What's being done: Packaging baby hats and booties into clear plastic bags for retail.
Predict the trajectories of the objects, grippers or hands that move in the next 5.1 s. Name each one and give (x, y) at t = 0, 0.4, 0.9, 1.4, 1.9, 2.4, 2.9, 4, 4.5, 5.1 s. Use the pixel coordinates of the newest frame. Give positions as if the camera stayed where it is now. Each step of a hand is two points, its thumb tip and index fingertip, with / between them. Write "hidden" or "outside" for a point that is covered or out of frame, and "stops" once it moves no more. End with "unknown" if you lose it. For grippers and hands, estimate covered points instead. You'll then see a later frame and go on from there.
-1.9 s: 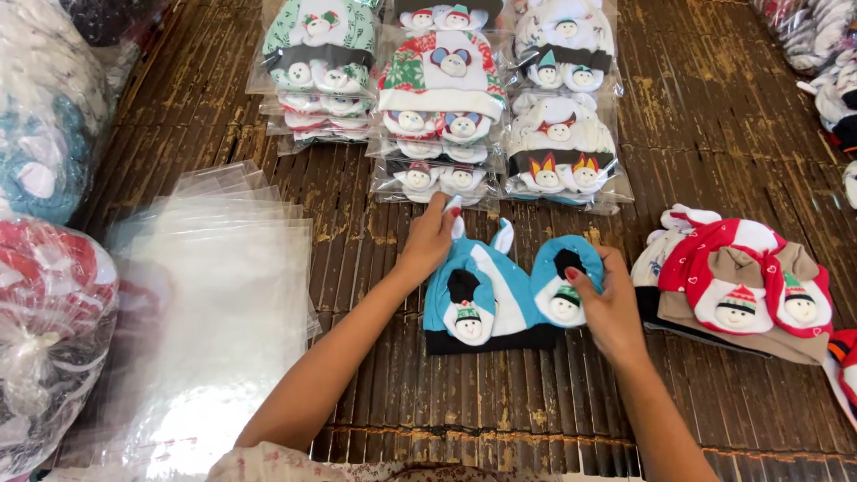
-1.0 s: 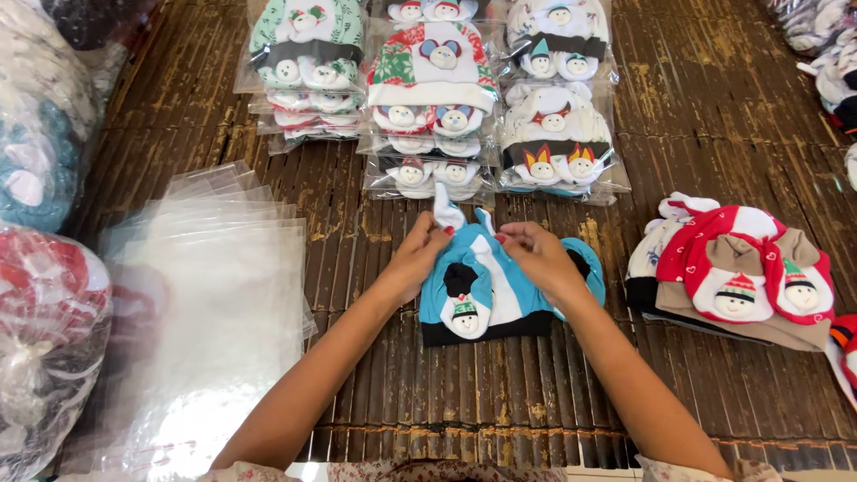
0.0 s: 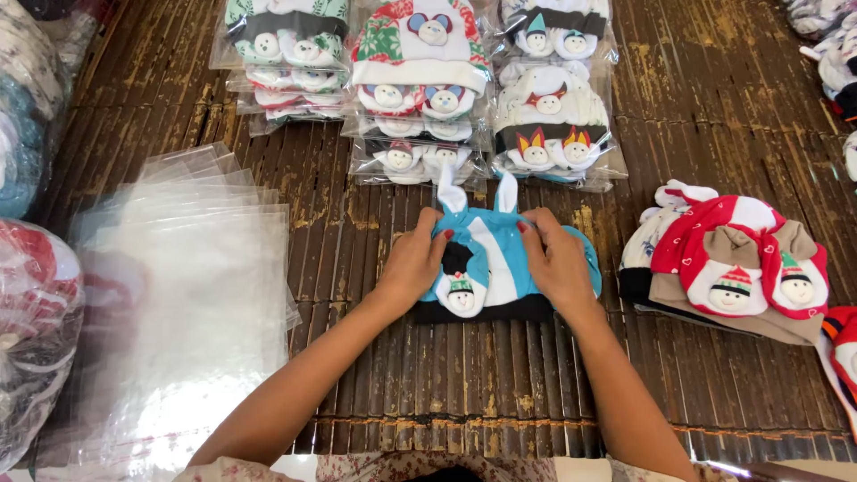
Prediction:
blue and white baby hat with ears: (483, 265) (483, 265) (479, 264) (479, 267) (476, 264) (474, 267) (474, 268) (471, 269) (472, 265) (470, 254)
blue snowman baby bootie: (459, 278) (459, 278) (459, 278) (459, 278) (459, 278) (459, 278) (448, 280) (490, 238) (498, 239) (451, 303)
left hand: (445, 234)/(442, 229) (449, 232)/(439, 231) (438, 232)/(436, 230) (444, 273)/(420, 263) (432, 274)/(425, 264) (423, 265)/(422, 253) (425, 270)/(425, 266) (456, 315)/(464, 302) (461, 313)/(463, 297) (446, 262)/(452, 260)
right hand: (528, 225)/(519, 228) (534, 221)/(531, 217) (457, 264)/(464, 227) (511, 259)/(528, 259) (502, 263)/(532, 246) (470, 272)/(469, 238) (473, 281)/(464, 266) (521, 225)/(515, 214) (514, 227)/(515, 220) (457, 321)/(453, 303)

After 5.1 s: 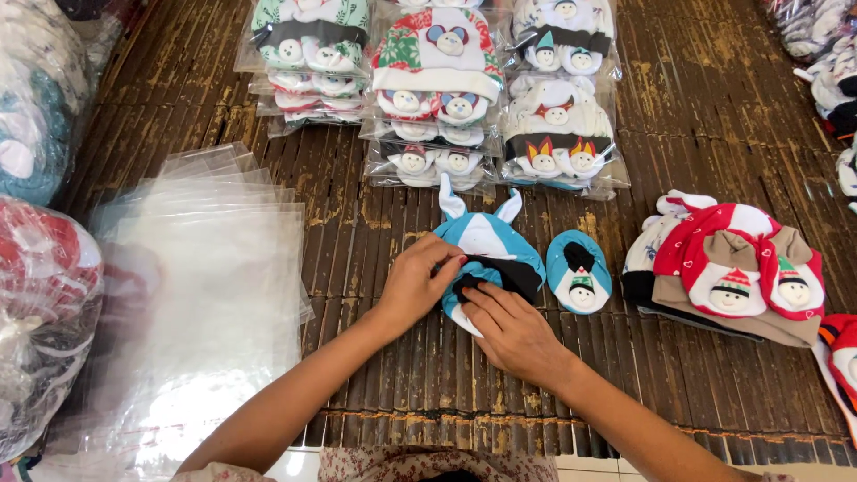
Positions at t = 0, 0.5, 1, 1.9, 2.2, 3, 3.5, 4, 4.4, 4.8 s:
blue snowman baby bootie: (469, 297) (460, 313) (450, 314) (458, 307) (456, 311) (455, 316) stops
left hand: (459, 261)/(464, 259) (468, 286)/(466, 277) (440, 288)/(454, 270) (455, 284)/(474, 268) (453, 283)/(475, 269) (448, 285)/(474, 267) (443, 287)/(463, 263) (485, 215)/(485, 200) (492, 214)/(495, 199) (497, 210)/(494, 199)
right hand: (467, 320)/(464, 302) (448, 335)/(454, 299) (462, 350)/(453, 318) (458, 324)/(470, 300) (458, 328)/(471, 308) (463, 336)/(473, 314) (493, 298)/(492, 260) (455, 288)/(453, 249) (451, 296)/(447, 252) (452, 299)/(443, 260)

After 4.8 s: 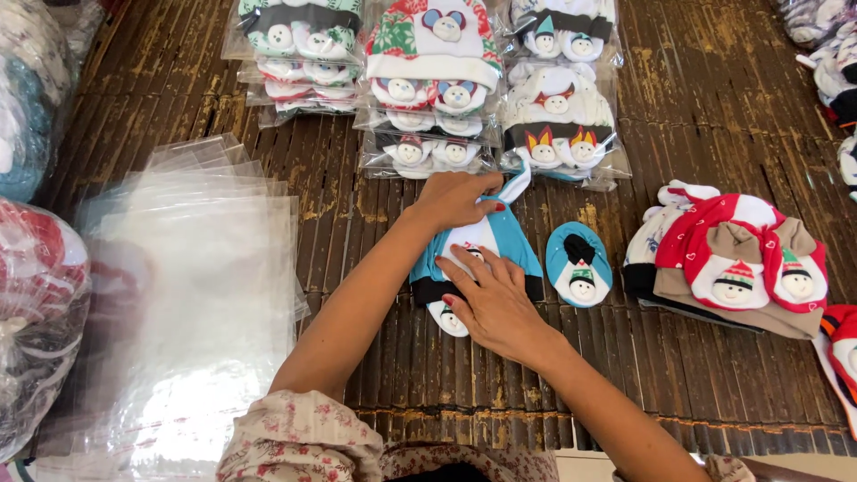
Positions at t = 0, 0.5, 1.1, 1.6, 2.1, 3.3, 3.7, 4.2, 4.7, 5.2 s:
blue snowman baby bootie: (578, 264) (578, 264) (577, 259) (571, 248) (484, 296) (505, 312) (501, 310) (498, 314) (498, 322) (498, 322)
left hand: (493, 205)/(490, 194) (498, 209)/(480, 193) (497, 263)/(490, 259) (483, 270)/(482, 265) (488, 257)/(487, 258) (481, 298)/(500, 280) (483, 298)/(495, 284) (482, 297)/(495, 281) (454, 286)/(463, 282) (436, 304)/(443, 285)
right hand: (448, 296)/(439, 256) (458, 290)/(450, 244) (576, 312)/(561, 264) (589, 260)/(589, 245) (484, 324)/(459, 305) (536, 299)/(531, 290) (514, 305)/(518, 299) (514, 307)/(514, 305) (522, 296)/(520, 287) (466, 306)/(467, 296)

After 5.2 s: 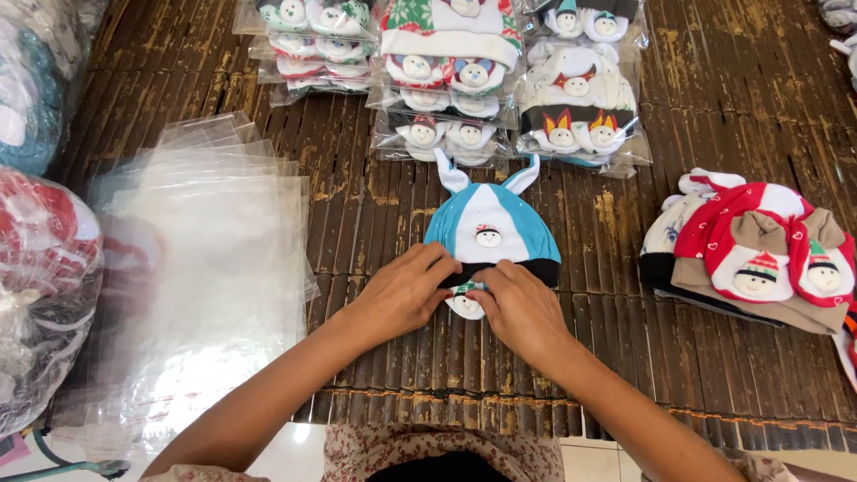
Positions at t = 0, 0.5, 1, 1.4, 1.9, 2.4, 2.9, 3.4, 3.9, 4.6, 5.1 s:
clear plastic bag: (209, 291) (209, 291) (209, 291) (209, 291) (209, 291) (209, 291) (209, 291) (209, 291) (208, 296) (380, 243) (464, 210)
left hand: (445, 291)/(453, 272) (441, 286)/(452, 276) (437, 284)/(442, 284) (432, 287)/(444, 287) (426, 288)/(440, 288) (452, 269)/(455, 274) (470, 263)/(481, 228) (444, 269)/(457, 231) (244, 297)/(239, 282) (415, 224)/(414, 221) (457, 279)/(478, 247)
right hand: (476, 293)/(477, 283) (473, 303)/(478, 300) (495, 270)/(489, 270) (540, 252)/(555, 237) (538, 272)/(545, 251) (508, 272)/(501, 269) (501, 256)/(491, 225) (500, 256)/(485, 223) (573, 222)/(552, 234) (465, 321)/(466, 253) (512, 242)/(512, 259)

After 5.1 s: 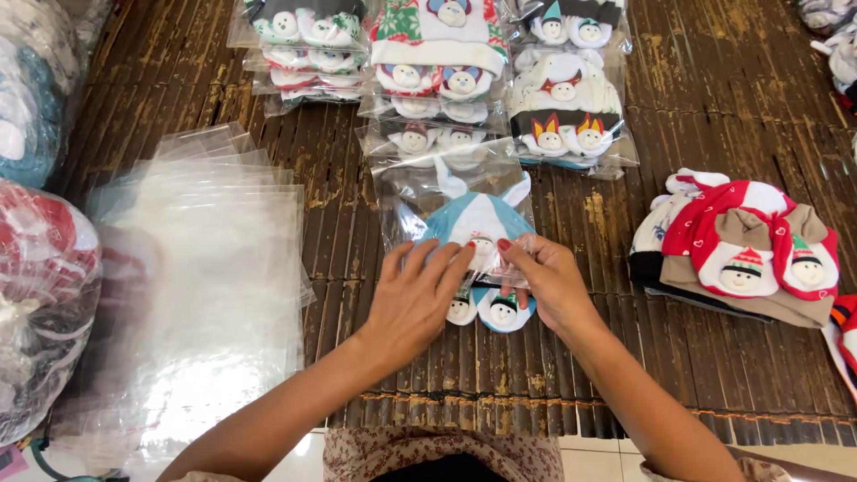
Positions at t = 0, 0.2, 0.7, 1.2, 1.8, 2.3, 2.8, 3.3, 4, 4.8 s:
blue and white baby hat with ears: (478, 246) (478, 246) (479, 245) (475, 241) (543, 288) (519, 321) (504, 319) stops
blue snowman baby bootie: (459, 308) (459, 308) (459, 308) (459, 305) (535, 365) (517, 394) (507, 382) stops
blue snowman baby bootie: (503, 311) (503, 311) (503, 311) (505, 304) (589, 359) (575, 381) (557, 370) stops
clear plastic bag: (455, 214) (456, 213) (446, 203) (426, 202) (421, 212) (435, 222) (422, 222) (403, 222) stops
left hand: (451, 283)/(470, 250) (438, 259)/(453, 242) (454, 265)/(452, 262) (449, 268)/(454, 256) (429, 258)/(444, 244) (466, 279)/(466, 273) (462, 266)/(472, 258) (463, 245)/(474, 243) (465, 257)/(484, 218) (478, 256)/(490, 219)
right hand: (505, 245)/(505, 262) (535, 232)/(510, 237) (508, 251)/(530, 249) (472, 243)/(490, 225) (550, 298)/(560, 248) (543, 325)/(530, 285) (470, 322)/(462, 280) (467, 323)/(470, 294) (468, 314)/(464, 285) (508, 246)/(510, 236)

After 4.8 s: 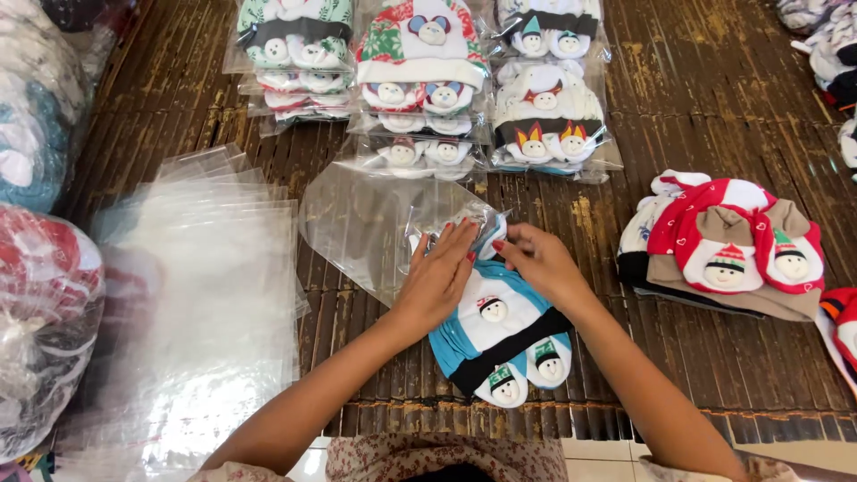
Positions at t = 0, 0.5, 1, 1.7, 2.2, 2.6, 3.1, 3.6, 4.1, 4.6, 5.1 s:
blue and white baby hat with ears: (495, 317) (486, 315) (487, 317) (493, 317) (493, 316) (488, 313) (468, 290) (476, 300) (479, 301) (464, 288) (454, 301)
blue snowman baby bootie: (503, 386) (503, 386) (503, 386) (503, 386) (501, 385) (503, 379) (498, 360) (484, 372) (477, 376) (461, 352) (468, 374)
blue snowman baby bootie: (548, 361) (548, 361) (548, 361) (548, 361) (538, 354) (524, 354) (523, 337) (520, 350) (510, 360) hidden hidden
clear plastic bag: (395, 230) (390, 233) (398, 227) (409, 243) (405, 238) (410, 241) (410, 249) (441, 262) (447, 262) (436, 258) (434, 271)
left hand: (467, 262)/(478, 225) (471, 271)/(492, 234) (481, 286)/(507, 252) (478, 307)/(487, 266) (473, 303)/(486, 265) (479, 297)/(494, 257) (496, 305)/(514, 265) (474, 314)/(508, 278) (477, 323)/(502, 290) (464, 319)/(496, 288) (481, 337)/(507, 308)
right hand: (497, 251)/(500, 241) (488, 246)/(493, 250) (487, 305)/(486, 290) (545, 319)/(570, 313) (526, 304)/(530, 296) (508, 309)/(512, 283) (498, 289)/(499, 261) (532, 308)/(518, 288) (518, 391)/(517, 350) (459, 373)/(463, 319) (457, 383)/(469, 349)

